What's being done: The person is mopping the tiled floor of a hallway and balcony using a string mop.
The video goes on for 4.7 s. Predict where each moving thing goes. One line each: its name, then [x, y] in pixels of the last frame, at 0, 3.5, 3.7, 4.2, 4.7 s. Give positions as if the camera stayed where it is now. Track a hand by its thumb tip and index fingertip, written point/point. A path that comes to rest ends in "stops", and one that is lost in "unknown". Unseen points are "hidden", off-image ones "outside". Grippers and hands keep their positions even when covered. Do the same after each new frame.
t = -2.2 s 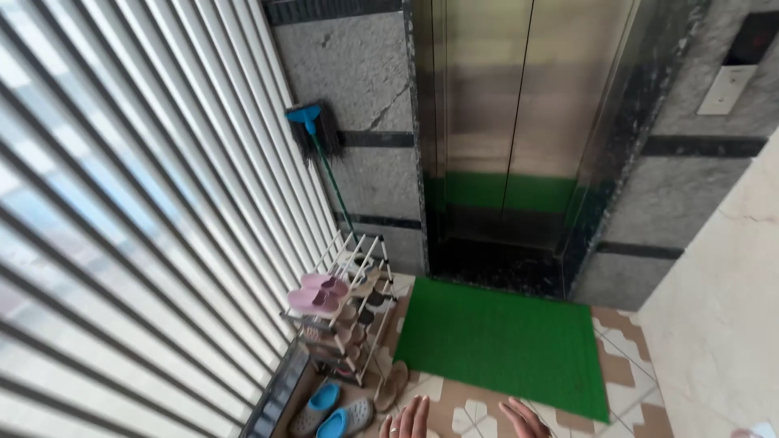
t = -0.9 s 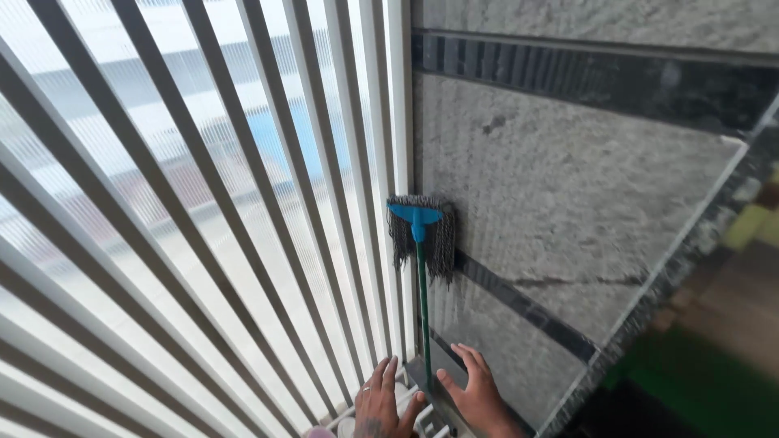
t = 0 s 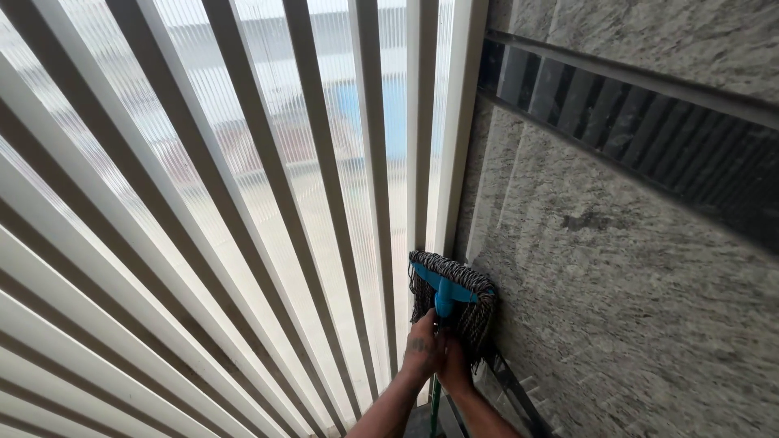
string mop with green handle: [443, 314] outside outside outside outside
left hand: [445, 329]/[438, 309] outside outside outside outside
right hand: [438, 338]/[434, 336] outside unknown

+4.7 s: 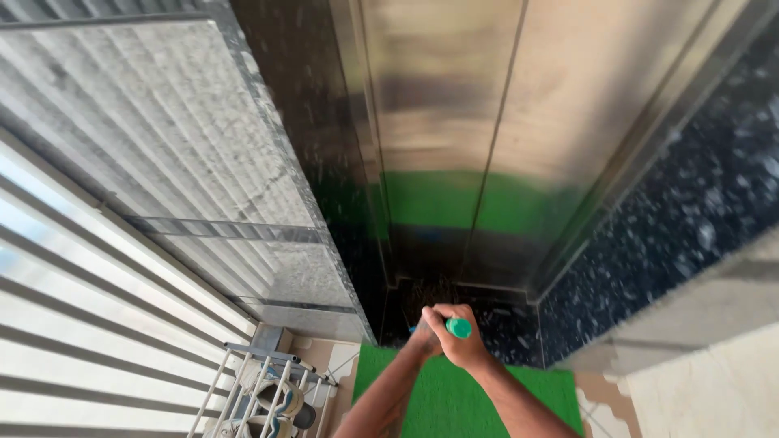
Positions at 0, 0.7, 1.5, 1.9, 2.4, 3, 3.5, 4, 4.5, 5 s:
string mop with green handle: [426, 304] [418, 280] [493, 278] [432, 267] [522, 289] [441, 260] [474, 256] [504, 270] [446, 273] [520, 289]
left hand: [453, 332]/[451, 326] [460, 318]/[445, 326] [496, 330]/[489, 330] [462, 320]/[458, 322] [522, 338]/[509, 335] [479, 299]/[458, 304] [516, 295]/[495, 304] [534, 313]/[508, 316] [484, 308]/[467, 314] [537, 346]/[519, 341]
right hand: [425, 309]/[437, 330] [434, 331]/[451, 341] [448, 328]/[472, 344] [444, 321]/[460, 334] [475, 352]/[482, 358] [482, 308]/[480, 320] [495, 293]/[506, 283] [508, 309]/[525, 319] [492, 334]/[510, 340] [504, 396]/[513, 391]

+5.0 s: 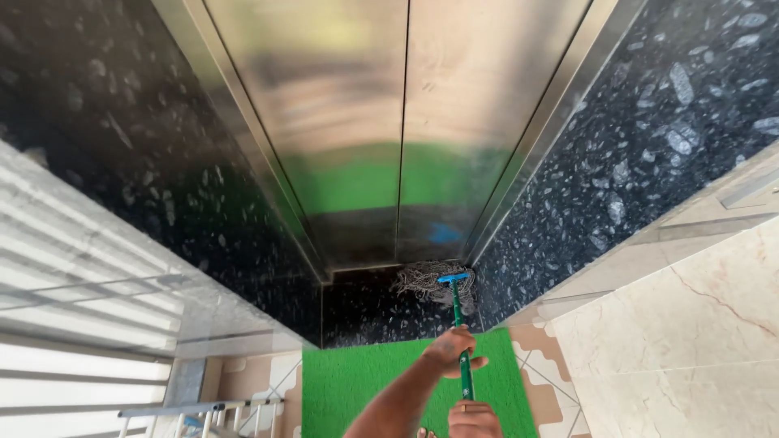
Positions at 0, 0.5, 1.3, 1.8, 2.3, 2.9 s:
string mop with green handle: [456, 307] [345, 353] [455, 417] [299, 391] [355, 393] [410, 424]
left hand: [483, 365]/[464, 362] [410, 382]/[380, 395] outside [348, 437]/[332, 436] outside outside
right hand: outside/[459, 435] outside outside outside outside outside

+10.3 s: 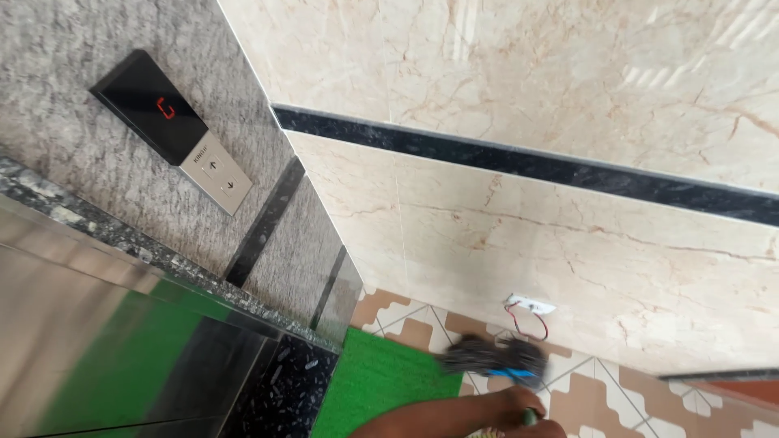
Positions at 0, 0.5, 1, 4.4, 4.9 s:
string mop with green handle: [511, 375] [472, 348] [364, 289] [563, 329] outside
left hand: [543, 413]/[532, 419] [504, 398]/[498, 397] [414, 327]/[400, 329] [585, 379]/[576, 375] outside

